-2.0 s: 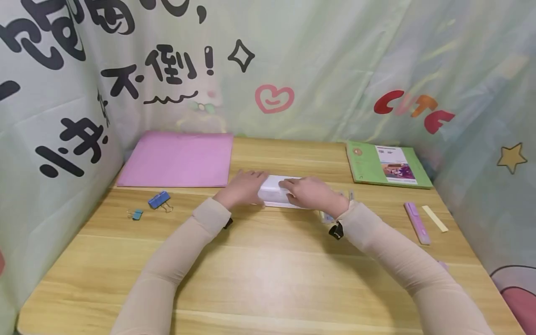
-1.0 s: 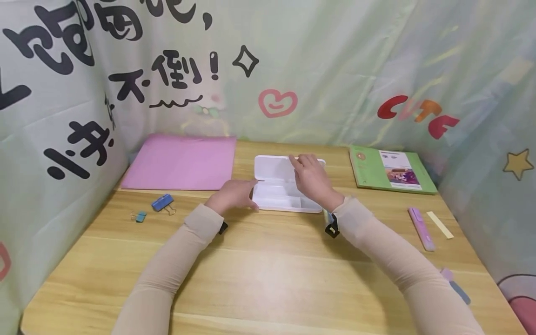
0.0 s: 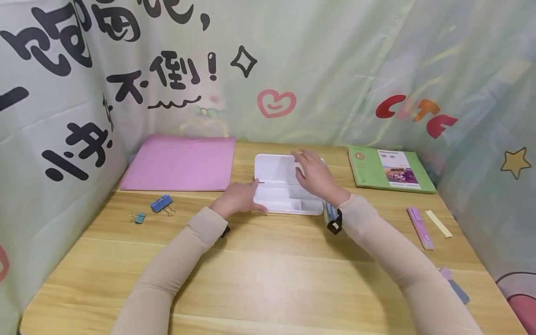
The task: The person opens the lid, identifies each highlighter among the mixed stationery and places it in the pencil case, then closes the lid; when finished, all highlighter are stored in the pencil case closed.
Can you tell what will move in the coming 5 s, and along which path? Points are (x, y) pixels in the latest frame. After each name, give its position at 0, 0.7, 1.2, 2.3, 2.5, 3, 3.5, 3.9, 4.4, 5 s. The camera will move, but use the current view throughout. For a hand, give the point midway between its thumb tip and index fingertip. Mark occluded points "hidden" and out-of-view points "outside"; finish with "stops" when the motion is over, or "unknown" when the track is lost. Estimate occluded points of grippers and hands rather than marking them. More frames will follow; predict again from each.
pale yellow highlighter: hidden (326, 207) (327, 200) (288, 196) stops
light blue highlighter: hidden hidden hidden hidden hidden (336, 217) (330, 206) (321, 193) (288, 190) (285, 194)
right hand: (300, 160) (333, 219) (335, 207) (302, 194) (303, 197) (330, 192) (338, 211) (331, 199) (300, 189) (299, 193)

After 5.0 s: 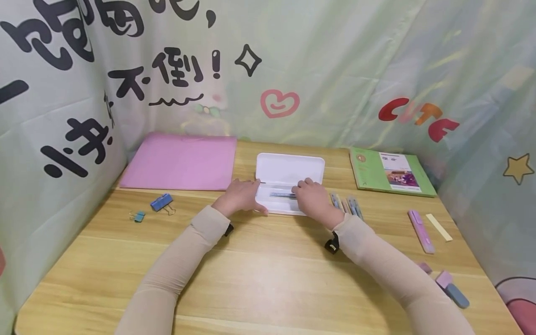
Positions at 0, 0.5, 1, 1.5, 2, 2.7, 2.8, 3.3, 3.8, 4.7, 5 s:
lavender-blue highlighter: (336, 204) (339, 204) (341, 205) (341, 205) (320, 192) (289, 194) stops
yellow highlighter: (342, 206) (342, 206) (342, 206) (342, 206) (342, 206) (342, 206) (342, 206) (343, 206) (344, 207) (314, 187) (294, 189)
right hand: (302, 194) (325, 194) (347, 210) (347, 214) (328, 198) (301, 194) (301, 195) (344, 202) (353, 217) (325, 192) (309, 192)

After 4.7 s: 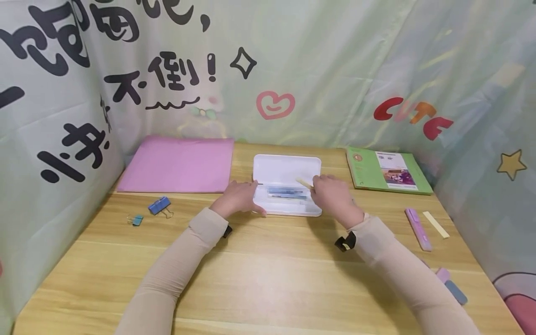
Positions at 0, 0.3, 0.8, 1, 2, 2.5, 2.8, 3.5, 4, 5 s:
yellow highlighter: (310, 187) (291, 190) (289, 191) (289, 191) (291, 192) (291, 192) (291, 192) hidden hidden hidden
orange highlighter: (347, 207) (347, 207) (347, 207) (347, 207) (350, 211) (352, 214) (348, 214) (289, 192) (283, 195) (290, 195)
right hand: (322, 192) (306, 192) (302, 193) (302, 192) (347, 200) (356, 212) (351, 213) (303, 193) (292, 194) (358, 208)

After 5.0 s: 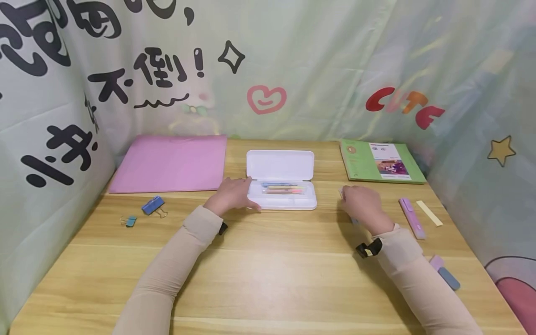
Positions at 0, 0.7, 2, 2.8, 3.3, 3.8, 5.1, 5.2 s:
blue highlighter: (348, 207) (345, 202) (279, 185) (279, 185) (279, 185) (279, 185) hidden hidden
gray-green highlighter: (342, 201) (342, 201) (342, 201) (342, 201) (345, 205) (345, 202) (279, 185) (280, 185)
right hand: (351, 201) (353, 209) (291, 182) (344, 188) (360, 207) (358, 210) (294, 183) (294, 179)

